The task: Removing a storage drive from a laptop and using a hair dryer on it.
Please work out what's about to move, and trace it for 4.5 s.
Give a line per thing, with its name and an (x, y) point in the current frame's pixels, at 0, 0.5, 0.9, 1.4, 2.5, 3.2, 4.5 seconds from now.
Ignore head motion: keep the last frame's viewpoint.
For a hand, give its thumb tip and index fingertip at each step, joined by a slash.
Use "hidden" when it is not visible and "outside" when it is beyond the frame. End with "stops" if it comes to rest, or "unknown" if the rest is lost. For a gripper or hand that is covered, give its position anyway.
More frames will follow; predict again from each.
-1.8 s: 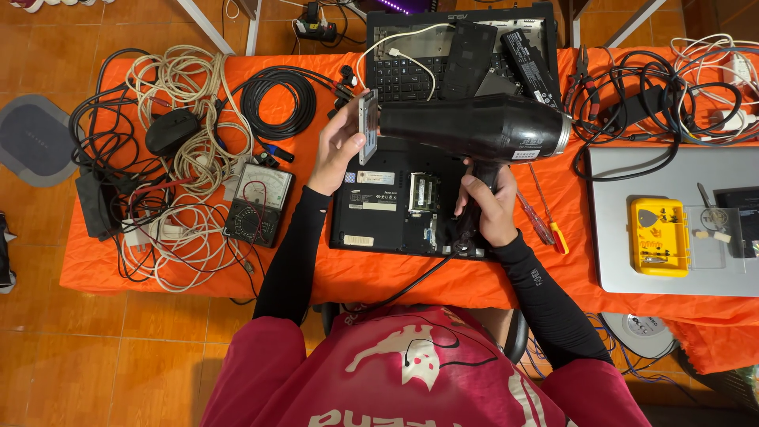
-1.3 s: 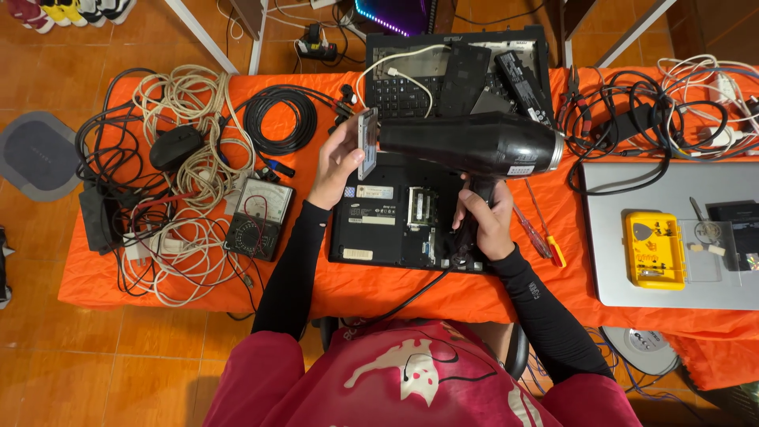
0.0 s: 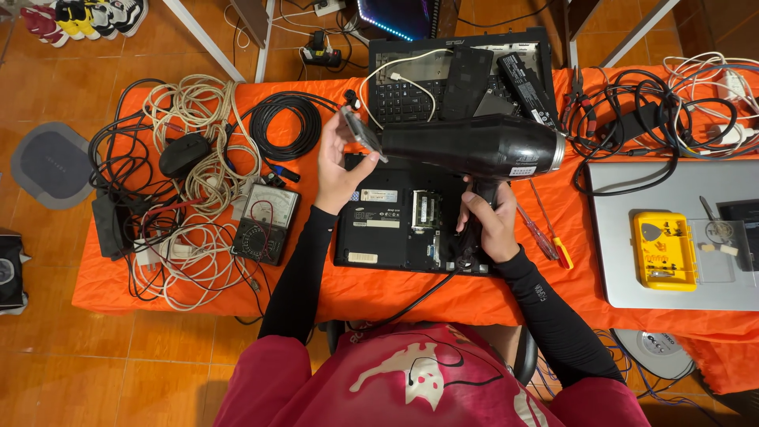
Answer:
silver SSD drive: (363, 134) (354, 127) (356, 131) (350, 131) (376, 144) (373, 147) (370, 141)
left hand: (376, 154)/(349, 109) (373, 151)/(332, 117) (376, 154)/(337, 128) (369, 149)/(327, 127) (373, 156)/(365, 113) (366, 151)/(362, 114) (364, 153)/(355, 109)

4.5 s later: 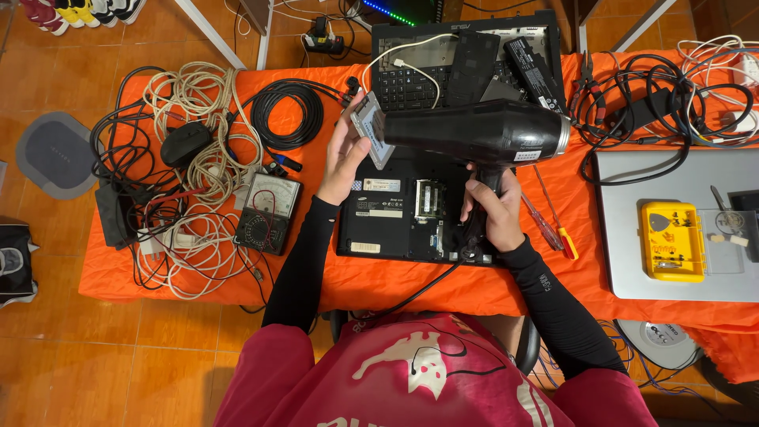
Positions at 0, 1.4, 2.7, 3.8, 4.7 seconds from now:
silver SSD drive: (372, 129) (355, 128) (373, 131) (363, 143) (349, 117)
left hand: (366, 142)/(357, 96) (364, 131)/(359, 109) (388, 162)/(365, 99) (334, 145)/(374, 128) (373, 135)/(335, 93)

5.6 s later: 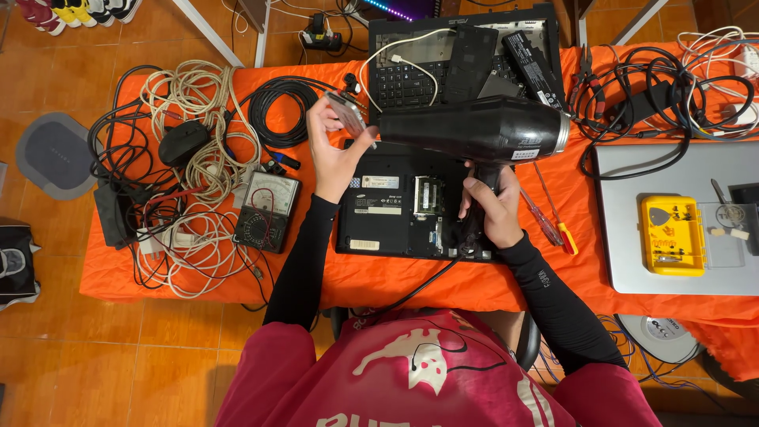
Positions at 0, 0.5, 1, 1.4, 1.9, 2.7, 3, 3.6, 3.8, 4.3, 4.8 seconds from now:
silver SSD drive: (350, 117) (336, 118) (335, 112) (348, 107) (357, 115) (362, 125) (372, 126) (380, 125) (381, 125) (366, 128) (331, 109)
left hand: (377, 133)/(335, 97) (361, 128)/(312, 101) (318, 121)/(332, 91) (322, 111)/(351, 92) (341, 114)/(351, 96) (381, 139)/(355, 100) (385, 147)/(370, 105) (382, 147)/(378, 102) (382, 152)/(382, 107) (374, 154)/(362, 97) (348, 122)/(315, 86)

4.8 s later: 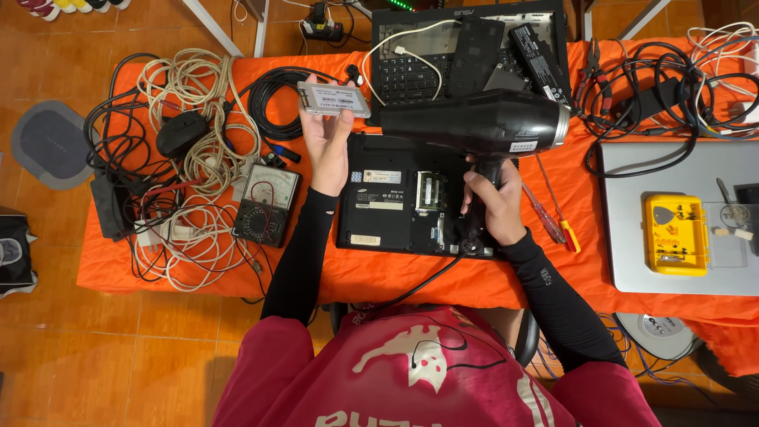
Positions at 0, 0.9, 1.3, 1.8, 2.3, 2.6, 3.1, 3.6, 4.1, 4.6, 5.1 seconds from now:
black hair dryer: (487, 126) (492, 125) (493, 124) (497, 126) (498, 126) (498, 125) (502, 124) (490, 115) (487, 115) (485, 116) (384, 90)
silver SSD drive: (333, 100) (355, 111) (365, 106) (376, 117) (375, 124) (373, 115) (374, 119) (358, 126) (348, 121) (336, 117) (260, 148)
left hand: (350, 113)/(317, 76) (365, 127)/(351, 82) (382, 128)/(353, 81) (382, 140)/(376, 101) (366, 135)/(384, 116) (384, 140)/(373, 99) (382, 145)/(367, 96) (349, 146)/(366, 110) (334, 138)/(353, 105) (325, 138)/(339, 97) (275, 158)/(255, 128)
right hand: (473, 175)/(472, 159) (475, 174)/(473, 158) (474, 176)/(472, 159) (477, 174)/(475, 158) (480, 173)/(475, 158) (479, 175)/(476, 158) (481, 175)/(479, 160) (476, 174)/(473, 159) (475, 176)/(471, 161) (481, 174)/(476, 161) (402, 140)/(394, 131)

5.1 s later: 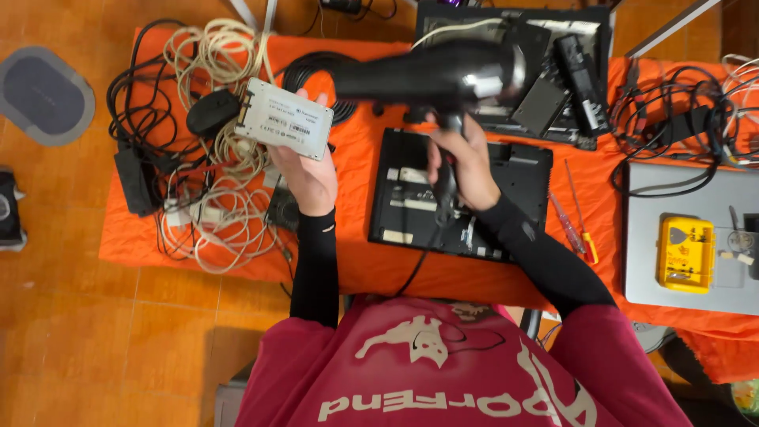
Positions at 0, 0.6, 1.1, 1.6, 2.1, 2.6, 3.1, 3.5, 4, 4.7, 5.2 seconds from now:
black hair dryer: (445, 81) (340, 29) stops
silver SSD drive: (285, 119) (309, 160) (364, 109) (475, 108) (491, 115) (487, 118) (486, 109) stops
left hand: (302, 133)/(279, 95) (303, 190)/(289, 147) (351, 127)/(354, 89) (449, 97)/(484, 94) (464, 107)/(490, 103) (470, 117)/(481, 101) (463, 111)/(473, 93) stops
right hand: (439, 128)/(430, 116) (342, 53)/(341, 63) (386, 91)/(380, 68) (472, 150)/(515, 78) (477, 159)/(527, 78) (476, 158)/(529, 81) (481, 148)/(508, 101) (483, 148)/(505, 100) (486, 144)/(509, 100) (484, 146)/(505, 98) (481, 147)/(503, 103)

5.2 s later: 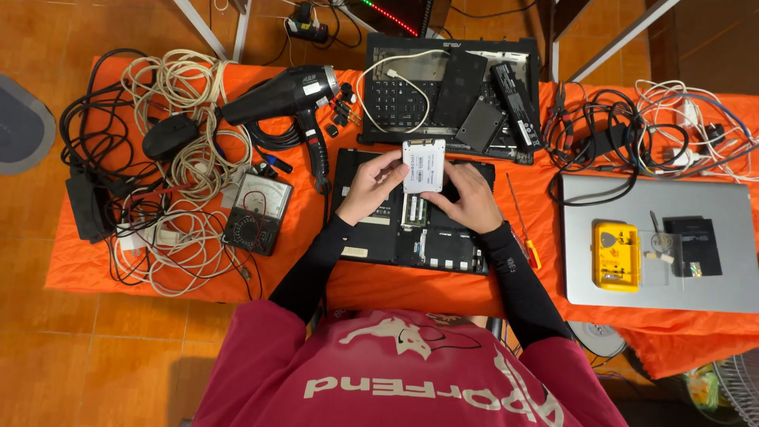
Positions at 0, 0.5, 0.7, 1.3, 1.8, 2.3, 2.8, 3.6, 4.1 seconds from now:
silver SSD drive: (423, 166) (426, 169) (426, 172) (425, 171) (428, 168) (427, 172) (431, 175) (433, 183) (433, 184)
left hand: (406, 171)/(413, 155) (409, 173)/(415, 159) (410, 175)/(416, 163) (406, 172)/(413, 166) (409, 172)/(414, 167) (407, 173)/(414, 159) (411, 182)/(411, 153) (416, 194)/(420, 175) (414, 192)/(419, 176)
right hand: (424, 199)/(438, 161) (426, 199)/(438, 171) (428, 198)/(438, 175) (430, 199)/(441, 173) (441, 187)/(441, 165) (445, 194)/(441, 169) (450, 191)/(442, 173) (447, 195)/(443, 184) (446, 197)/(443, 195)

